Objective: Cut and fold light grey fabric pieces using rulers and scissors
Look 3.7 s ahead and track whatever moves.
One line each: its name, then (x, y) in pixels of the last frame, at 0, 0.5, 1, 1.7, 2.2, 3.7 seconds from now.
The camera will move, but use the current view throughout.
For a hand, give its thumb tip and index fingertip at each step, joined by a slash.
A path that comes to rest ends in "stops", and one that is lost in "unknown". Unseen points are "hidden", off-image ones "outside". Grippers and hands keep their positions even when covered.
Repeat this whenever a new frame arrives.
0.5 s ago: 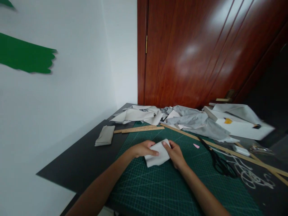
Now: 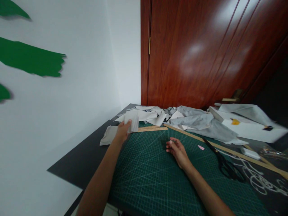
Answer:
small folded light grey fabric: (132, 122) (109, 127) (105, 133) stops
large irregular light grey fabric: (146, 115) (146, 115) (146, 115) (143, 115) (148, 115) (167, 132)
left hand: (133, 120)/(133, 121) (110, 130)/(102, 125) (145, 133)/(146, 132) (152, 141)/(148, 141) (147, 134)/(141, 124) (156, 144)/(153, 128)
right hand: (170, 140)/(170, 139) (169, 140)/(169, 141) (167, 133)/(168, 134) (166, 120)/(164, 119) (168, 115)/(166, 116) (207, 136)/(209, 137)

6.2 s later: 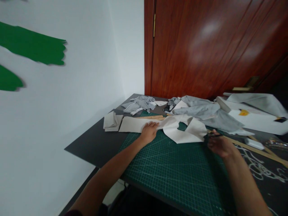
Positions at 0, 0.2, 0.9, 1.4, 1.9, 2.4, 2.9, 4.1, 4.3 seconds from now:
black scissors: hidden (209, 132) (163, 145) (166, 142) (170, 136) (168, 136) stops
left hand: (156, 130)/(159, 124) (155, 131)/(157, 123) (148, 124)/(149, 114) (150, 127)/(153, 115) (162, 131)/(162, 119) (152, 127)/(148, 117) (147, 130)/(143, 121) (152, 128)/(148, 120) (152, 128)/(148, 120)

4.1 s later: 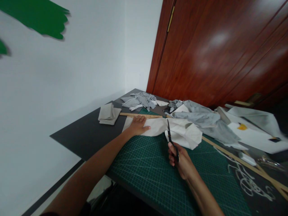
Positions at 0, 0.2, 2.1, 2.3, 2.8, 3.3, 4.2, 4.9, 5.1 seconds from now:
black scissors: (171, 141) (170, 141) (165, 147) (165, 148) (167, 149) (164, 148) (163, 146) stops
left hand: (150, 127)/(147, 119) (150, 127)/(147, 119) (155, 124)/(152, 127) (156, 124)/(152, 128) (156, 124)/(155, 128) (156, 124)/(153, 127) (154, 122)/(152, 126) stops
right hand: (168, 143)/(169, 146) (167, 144)/(168, 146) (165, 156)/(161, 143) (166, 156)/(161, 143) (168, 156)/(160, 144) (165, 155)/(160, 143) (161, 155)/(159, 143) stops

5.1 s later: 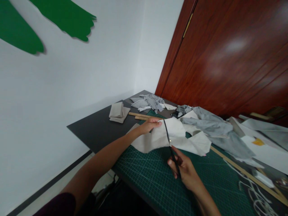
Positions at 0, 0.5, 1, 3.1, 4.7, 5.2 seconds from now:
large irregular light grey fabric: (178, 134) (190, 139) (190, 139) (177, 136) (172, 134) (165, 129)
rectangular light grey fabric piece: hidden hidden (151, 145) (155, 161) stops
black scissors: (171, 148) (176, 145) (250, 158) (243, 170) stops
right hand: (167, 158)/(166, 145) (175, 155)/(174, 143) (234, 163)/(245, 161) (172, 147)/(180, 135) (175, 129)/(171, 128) (163, 137)/(177, 123)

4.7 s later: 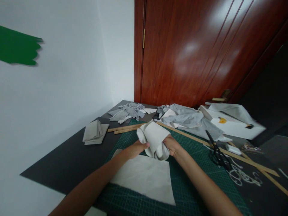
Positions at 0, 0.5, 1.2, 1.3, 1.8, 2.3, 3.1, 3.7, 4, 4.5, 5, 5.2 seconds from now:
large irregular light grey fabric: (154, 140) (147, 136) (157, 140) (165, 129) (198, 118) stops
rectangular light grey fabric piece: (144, 176) (144, 176) (144, 176) (144, 176) (146, 164) (144, 153) (155, 159) stops
short wooden ruler: (132, 129) (132, 129) (132, 129) (132, 129) (132, 129) (135, 130) (139, 132) (144, 127) (157, 140) (158, 158) (156, 153) (156, 152)
pink tailor's chalk: hidden (177, 146) (177, 146) (177, 146) (177, 146) (177, 146) (177, 146) (180, 145) (185, 141) (174, 150) hidden hidden
left hand: (148, 146)/(153, 138) (149, 137)/(150, 132) (153, 143)/(153, 137) (153, 154)/(153, 145) (151, 159)/(151, 150) (136, 132)/(135, 129) (134, 133)/(134, 133) (134, 130)/(136, 127) (145, 138)/(147, 138) (150, 155)/(153, 151) (151, 150)/(152, 152) (150, 149)/(152, 149)
right hand: (154, 135)/(152, 134) (146, 146)/(156, 127) (158, 136)/(158, 138) (168, 126)/(168, 128) (172, 126)/(173, 128) (157, 168)/(153, 154) (160, 152)/(161, 155) (179, 147)/(177, 145) (181, 141)/(182, 142) (167, 153)/(168, 152) (168, 152)/(167, 155) (168, 150)/(167, 152)

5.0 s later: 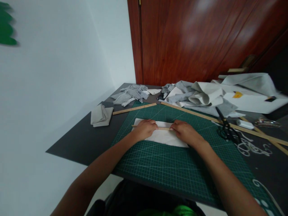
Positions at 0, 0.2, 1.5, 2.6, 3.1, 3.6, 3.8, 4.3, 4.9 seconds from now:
short wooden ruler: (160, 128) (160, 127) (168, 117) (158, 132) (166, 140) (169, 153) (166, 161) (158, 157) (157, 160)
pink tailor's chalk: hidden hidden (162, 127) (169, 134) (172, 136) (174, 144) (174, 148) (165, 145) (166, 155)
left hand: (156, 129)/(157, 130) (155, 127)/(157, 128) (157, 125)/(157, 123) (161, 138)/(166, 133) (160, 141)/(161, 137) (160, 149)/(161, 149) (161, 153)/(163, 147) (158, 150)/(158, 148) (164, 156)/(163, 155)
right hand: (173, 129)/(172, 132) (172, 128)/(172, 129) (160, 125)/(162, 131) (169, 134)/(171, 134) (171, 137)/(175, 138) (173, 145)/(175, 143) (174, 148)/(177, 147) (165, 145)/(168, 139) (165, 154)/(169, 147)

